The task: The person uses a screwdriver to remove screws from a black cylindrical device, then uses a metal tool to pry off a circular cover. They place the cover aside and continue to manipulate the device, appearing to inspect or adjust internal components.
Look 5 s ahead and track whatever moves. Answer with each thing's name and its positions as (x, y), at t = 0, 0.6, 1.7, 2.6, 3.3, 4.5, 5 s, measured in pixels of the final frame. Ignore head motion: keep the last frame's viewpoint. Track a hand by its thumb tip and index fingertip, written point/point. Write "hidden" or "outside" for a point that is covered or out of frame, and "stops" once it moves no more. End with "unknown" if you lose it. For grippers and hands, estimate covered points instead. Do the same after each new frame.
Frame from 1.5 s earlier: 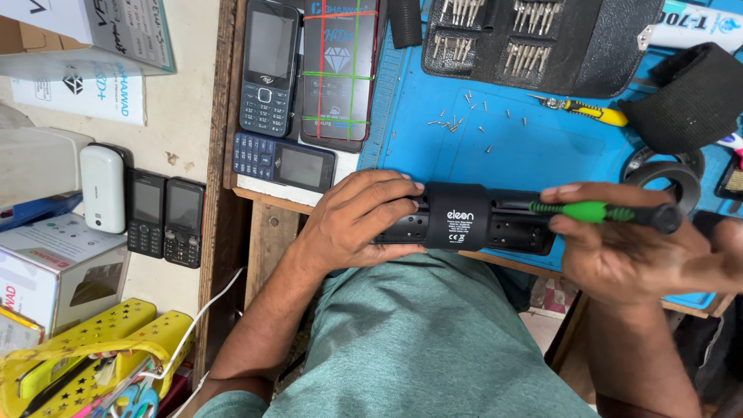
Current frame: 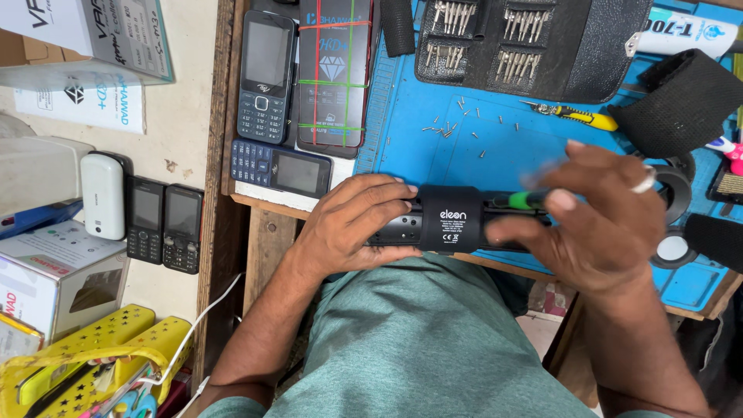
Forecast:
black cylindrical speaker: (450, 219) (451, 217) (451, 216) (454, 219) (452, 216) (446, 220) (433, 224)
green and black screwdriver: (528, 201) (510, 223) (517, 204) (506, 222) (520, 209) (494, 218) (578, 186)
left hand: (418, 256)/(406, 209) (419, 252)/(408, 206) (421, 253)/(401, 202) (420, 255)/(402, 207) (422, 256)/(400, 206) (414, 260)/(396, 208) (405, 267)/(390, 199)
right hand: (488, 234)/(546, 190) (492, 235)/(510, 215) (489, 221)/(536, 188) (488, 239)/(516, 227) (486, 225)/(537, 200) (485, 231)/(521, 215) (495, 195)/(518, 151)

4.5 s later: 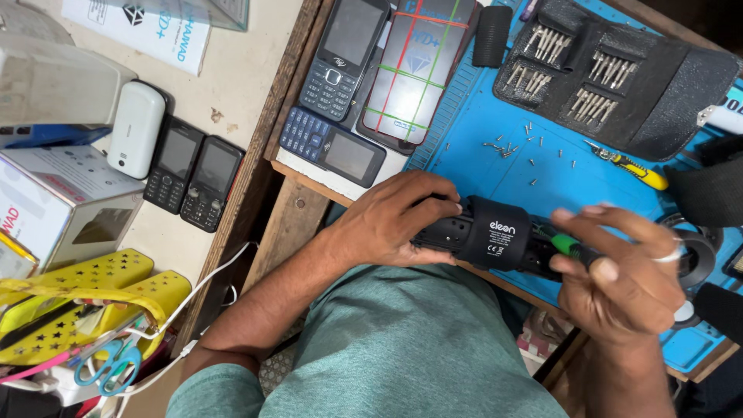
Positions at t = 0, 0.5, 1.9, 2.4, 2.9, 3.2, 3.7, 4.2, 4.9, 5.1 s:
black cylindrical speaker: (497, 235) (487, 236) (493, 237) (487, 243) (508, 243) (512, 247) (514, 251) (509, 256) (506, 254) (500, 253)
green and black screwdriver: (565, 244) (672, 233) (520, 165) (535, 164) (524, 166) (518, 162) (569, 179) (513, 197) (525, 200) (526, 197)
left hand: (450, 267)/(453, 212) (442, 271)/(453, 202) (426, 254)/(436, 178) (427, 246)/(435, 186) (432, 242)/(434, 191) (434, 241)/(437, 191) (434, 251)/(441, 199) (442, 263)/(448, 200) (440, 268)/(450, 185) (440, 271)/(451, 185)
right hand: (542, 254)/(609, 247) (570, 222)/(617, 187) (525, 174)/(518, 153) (542, 173)/(524, 150) (540, 168)/(525, 153) (543, 161)/(539, 154) (543, 186)/(543, 170) (480, 211)/(475, 197) (483, 211)/(475, 196) (488, 212)/(482, 193)

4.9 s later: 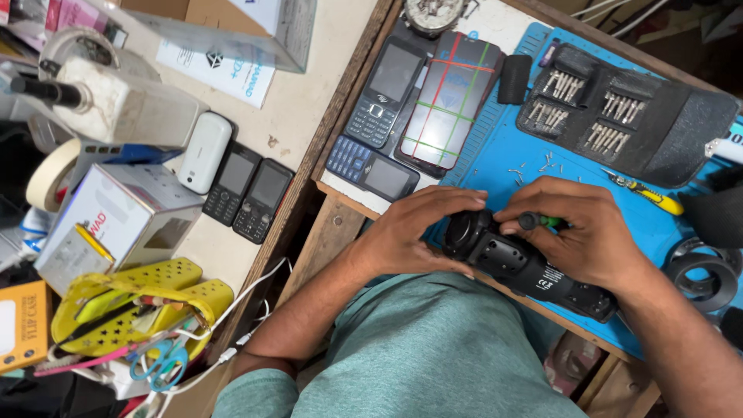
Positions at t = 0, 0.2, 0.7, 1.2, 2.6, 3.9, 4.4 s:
black cylindrical speaker: (531, 268) (526, 267) (525, 265) (526, 261) (501, 269) stops
green and black screwdriver: (546, 221) (546, 218) (615, 196) (711, 227) (481, 228) stops
right hand: (507, 230)/(500, 216) (511, 232)/(505, 215) (598, 205)/(599, 183) (691, 230)/outside (468, 245)/(481, 224) (473, 246)/(485, 218) (472, 249)/(488, 220)

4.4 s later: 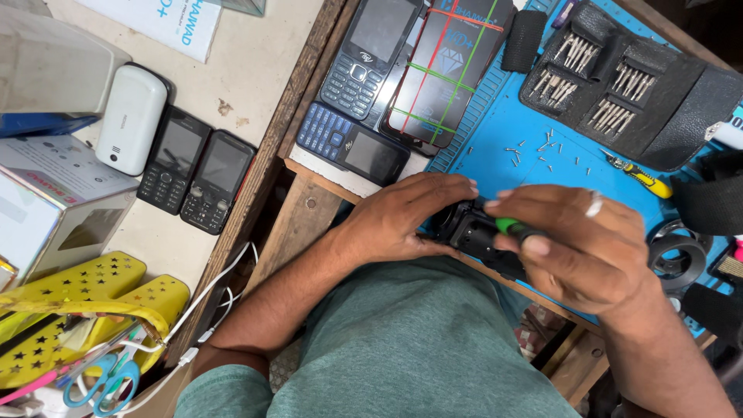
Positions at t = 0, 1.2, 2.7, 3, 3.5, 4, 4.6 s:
black cylindrical speaker: (502, 253) (542, 233) (513, 265) (515, 263) (511, 259) (511, 251) (504, 253)
green and black screwdriver: (509, 225) (705, 229) (672, 233) (637, 232) (682, 214) (560, 174) (501, 162)
left hand: (450, 261)/(472, 192) (511, 210)/(467, 172) (445, 259)/(476, 201) (446, 253)/(475, 205) (434, 266)/(457, 212) (444, 252)/(466, 189) (439, 252)/(464, 192)
right hand: (488, 244)/(529, 224) (733, 234)/(710, 227) (684, 237)/(676, 225) (662, 233)/(661, 217) (689, 221)/(692, 202) (531, 169)/(531, 150) (504, 169)/(505, 147)

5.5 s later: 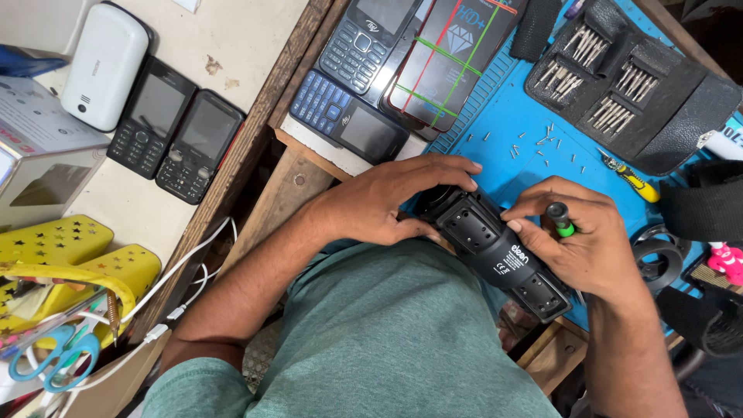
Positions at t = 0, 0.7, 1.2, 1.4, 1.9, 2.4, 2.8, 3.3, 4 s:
green and black screwdriver: (563, 224) (591, 200) (646, 250) (612, 245) (581, 240) (553, 238) (562, 235) (568, 235) (557, 233)
right hand: (512, 224)/(509, 215) (584, 212)/(566, 193) (633, 260)/outside (594, 246)/(717, 261) (559, 242)/(659, 254) (527, 262)/(610, 266) (520, 249)/(618, 249) (525, 252)/(627, 249) (526, 248)/(618, 248)

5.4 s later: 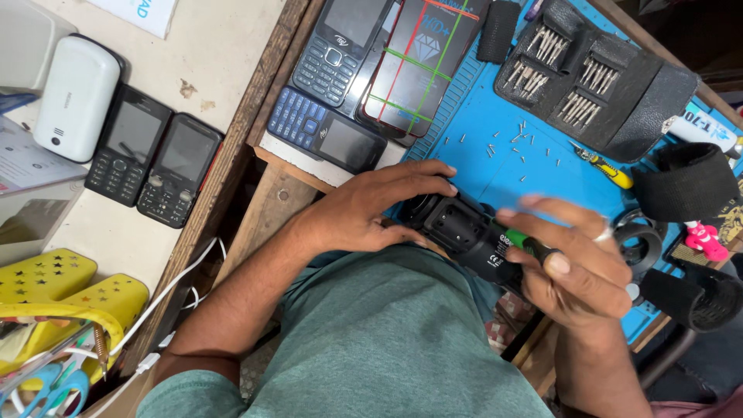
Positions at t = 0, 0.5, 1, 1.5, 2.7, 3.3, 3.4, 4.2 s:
green and black screwdriver: (519, 239) (520, 242) (518, 237) (523, 234) (533, 228) (555, 157) (570, 155) (564, 161)
right hand: (507, 252)/(570, 245) (504, 250)/(567, 247) (503, 241)/(569, 243) (502, 248)/(572, 247) (515, 235)/(588, 239) (539, 151)/(538, 140) (548, 151)/(548, 141) (545, 156)/(547, 148)

